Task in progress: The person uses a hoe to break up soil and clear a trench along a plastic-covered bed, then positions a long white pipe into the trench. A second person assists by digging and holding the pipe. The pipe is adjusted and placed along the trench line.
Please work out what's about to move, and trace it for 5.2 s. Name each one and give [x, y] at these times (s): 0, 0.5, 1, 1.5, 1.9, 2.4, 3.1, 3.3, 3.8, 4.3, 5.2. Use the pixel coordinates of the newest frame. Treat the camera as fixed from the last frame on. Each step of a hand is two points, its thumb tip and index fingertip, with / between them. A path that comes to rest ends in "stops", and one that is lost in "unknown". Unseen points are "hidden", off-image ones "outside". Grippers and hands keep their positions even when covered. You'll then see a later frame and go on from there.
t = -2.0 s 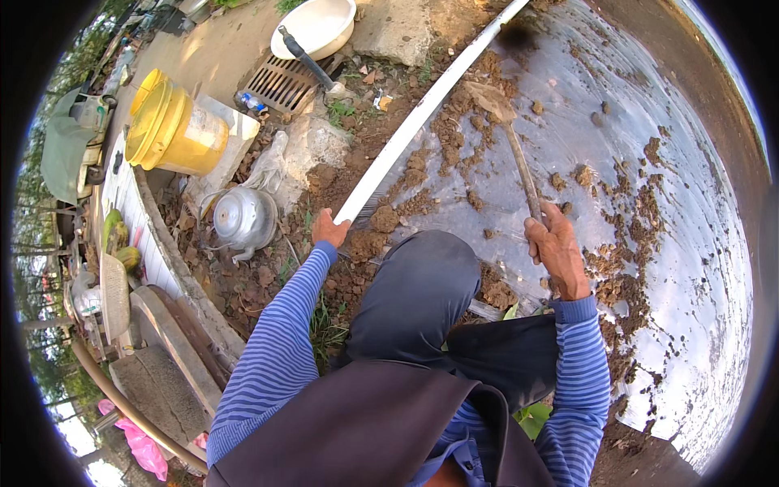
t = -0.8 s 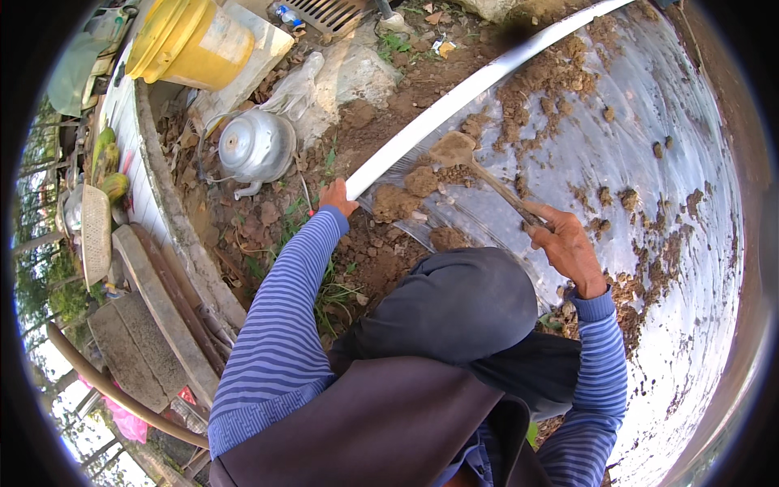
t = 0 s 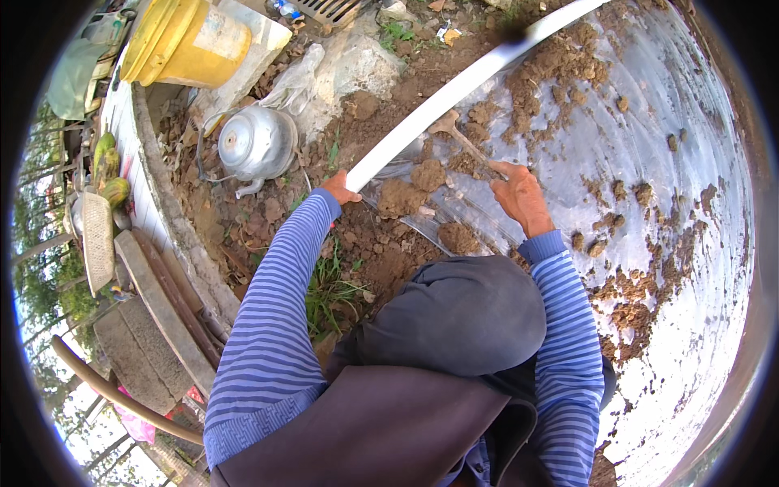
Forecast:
small long-handled metal spade: [465, 142] [461, 153] [478, 177] [465, 185] [449, 179] [454, 177] [446, 198] [460, 199] [421, 206] [408, 218] [442, 196]
long white pipe: [448, 96] [436, 101] [435, 101] [432, 103] [432, 102] [424, 107] [422, 113] [419, 114] [418, 112] [410, 116] [416, 103]
left hand: [360, 198]/[343, 173] [358, 198]/[349, 178] [356, 195]/[350, 177] [356, 197]/[352, 178] [357, 199]/[356, 177] [354, 198]/[350, 178] [356, 198]/[353, 179] [354, 197]/[352, 179] [350, 193]/[348, 178] [348, 193]/[347, 177] [342, 188]/[340, 174]
right hand: [494, 182]/[492, 163] [481, 201]/[480, 180] [511, 238]/[511, 211] [507, 246]/[502, 218] [475, 227]/[472, 204] [480, 229]/[478, 206] [481, 248]/[477, 226] [516, 261]/[507, 236] [465, 250]/[462, 229] [455, 251]/[444, 226] [485, 245]/[482, 223]

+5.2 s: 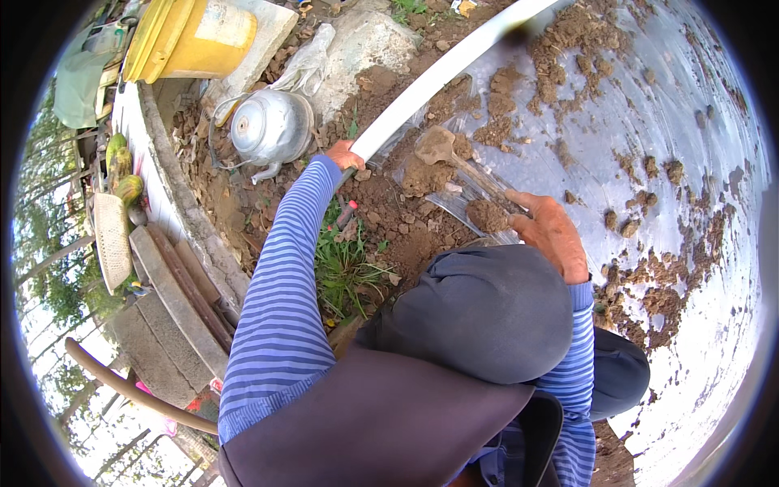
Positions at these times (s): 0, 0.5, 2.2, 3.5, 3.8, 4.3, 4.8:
small long-handled metal spade: [469, 170] [510, 118] [529, 78] [554, 58] [530, 54] [516, 80] [577, 51]
long white pipe: [436, 77] [449, 66] [496, 31] [509, 22] stops
left hand: [363, 167]/[361, 153] [362, 168]/[360, 154] [401, 131]/[383, 110] [416, 114]/[401, 99] stops
right hand: [516, 223]/[512, 199] [546, 179]/[548, 157] [562, 124]/[558, 107] [586, 103]/[582, 89] [555, 88]/[548, 75] [547, 120]/[543, 103] [604, 97]/[604, 83]

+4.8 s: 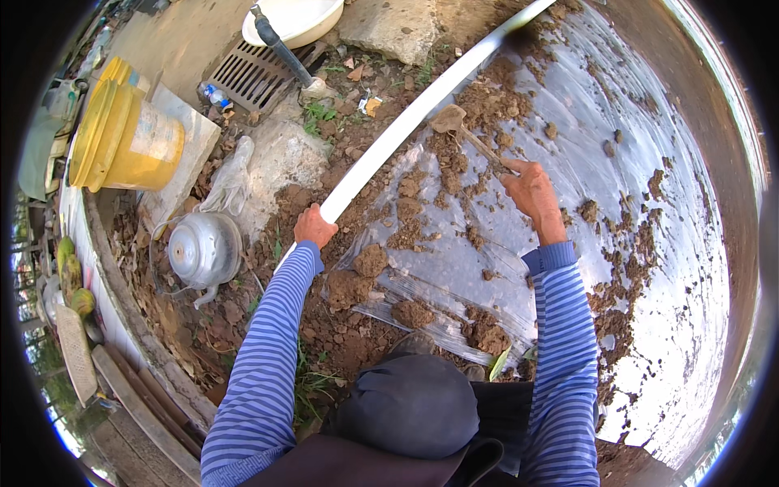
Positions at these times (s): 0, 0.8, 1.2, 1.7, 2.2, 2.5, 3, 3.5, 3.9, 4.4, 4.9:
small long-handled metal spade: [475, 141] [428, 161] [475, 142] [465, 128] [460, 137] [482, 130] [507, 78] [460, 123] [439, 137] [473, 121] [453, 137]
right hand: [504, 181]/[503, 165] [453, 199]/[452, 180] [495, 186]/[498, 167] [482, 159]/[478, 144] [479, 168]/[479, 158] [482, 181]/[487, 179] [488, 126]/[489, 135] [451, 164]/[450, 169] [427, 179]/[428, 184] [465, 172]/[460, 177] [456, 176]/[448, 183]

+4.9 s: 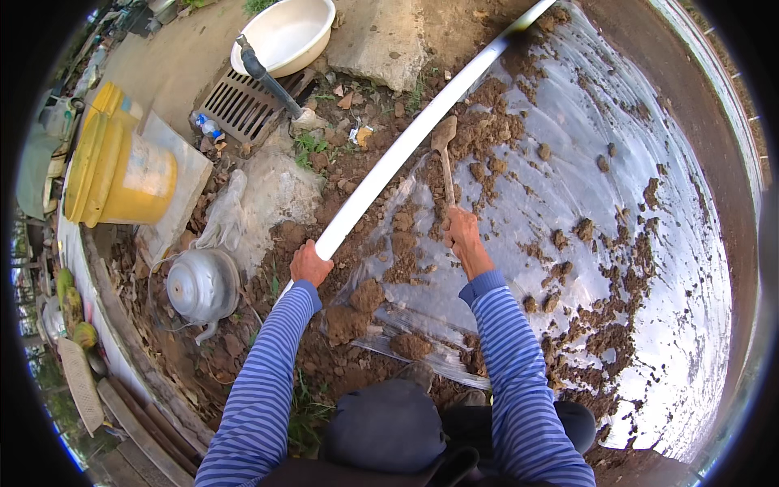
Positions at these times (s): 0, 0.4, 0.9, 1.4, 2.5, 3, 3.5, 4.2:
small long-handled metal spade: [446, 167] [466, 143] [465, 140] [481, 120] [470, 138] [474, 131] [508, 87] [476, 127]
right hand: [449, 206]/[442, 214] [459, 197]/[454, 205] [462, 186]/[457, 193] [468, 173]/[465, 179] [472, 175]/[468, 182] [473, 173]/[468, 182] [489, 144]/[487, 150] [474, 169]/[469, 178]

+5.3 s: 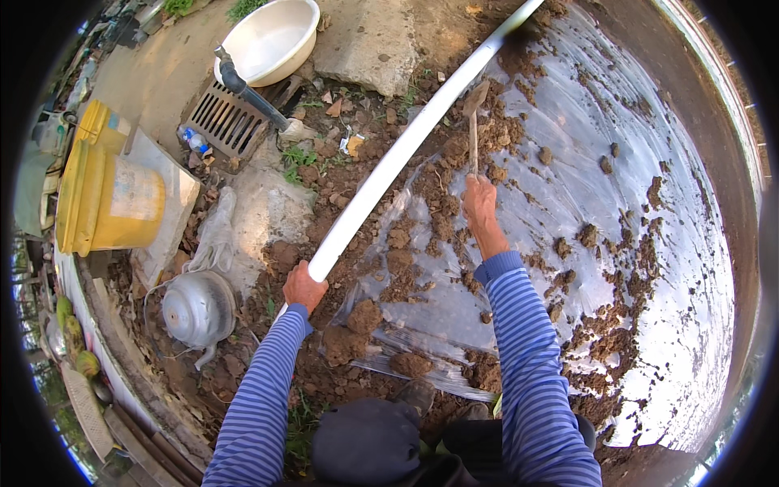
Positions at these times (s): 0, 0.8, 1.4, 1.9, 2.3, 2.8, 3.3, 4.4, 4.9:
small long-handled metal spade: [473, 128] [544, 45] [525, 69] [487, 109] [493, 104] [486, 110] [498, 104] [510, 96] [499, 123]
long white pipe: [403, 149] [410, 141] [408, 141] [407, 144] [407, 145] [408, 142] [408, 142] [409, 142] [425, 122]
right hand: [467, 181]/[462, 191] [516, 109]/[513, 112] [505, 139]/[501, 147] [484, 149]/[488, 157] [487, 155]/[482, 168] [487, 144]/[484, 161] [499, 143]/[493, 158] [505, 156]/[496, 173] [502, 183]/[494, 201]

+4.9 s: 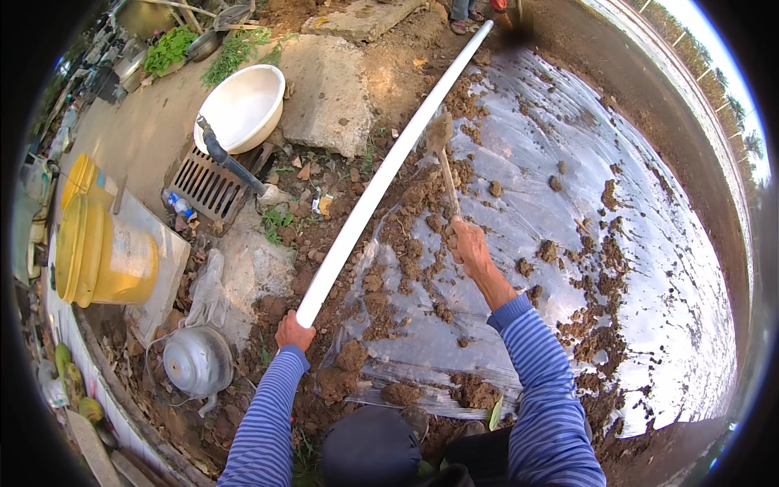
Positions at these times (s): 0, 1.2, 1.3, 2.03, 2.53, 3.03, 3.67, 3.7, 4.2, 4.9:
small long-handled metal spade: [446, 169] [602, 314] [603, 307] [547, 294] [626, 287] [550, 353] [588, 343] [589, 342] [542, 247] [367, 218]
long white pipe: [383, 178] [324, 283] stops
left hand: [311, 330]/[294, 316] [473, 441]/[465, 402] [477, 437]/[479, 397] [195, 413]/[163, 405] [145, 416]/[128, 421] [139, 412]/[124, 421] [146, 416]/[131, 420] [147, 416]/[132, 421] [150, 410]/[132, 419] [157, 420]/[138, 429]
right hand: [455, 220]/[450, 237] [578, 395]/[568, 401] [578, 382]/[572, 389] [556, 350]/[553, 359] [599, 367]/[598, 375] [532, 413]/[532, 418] [555, 400]/[556, 406] [558, 398]/[559, 404] [537, 364]/[538, 369] [430, 316]/[438, 323]

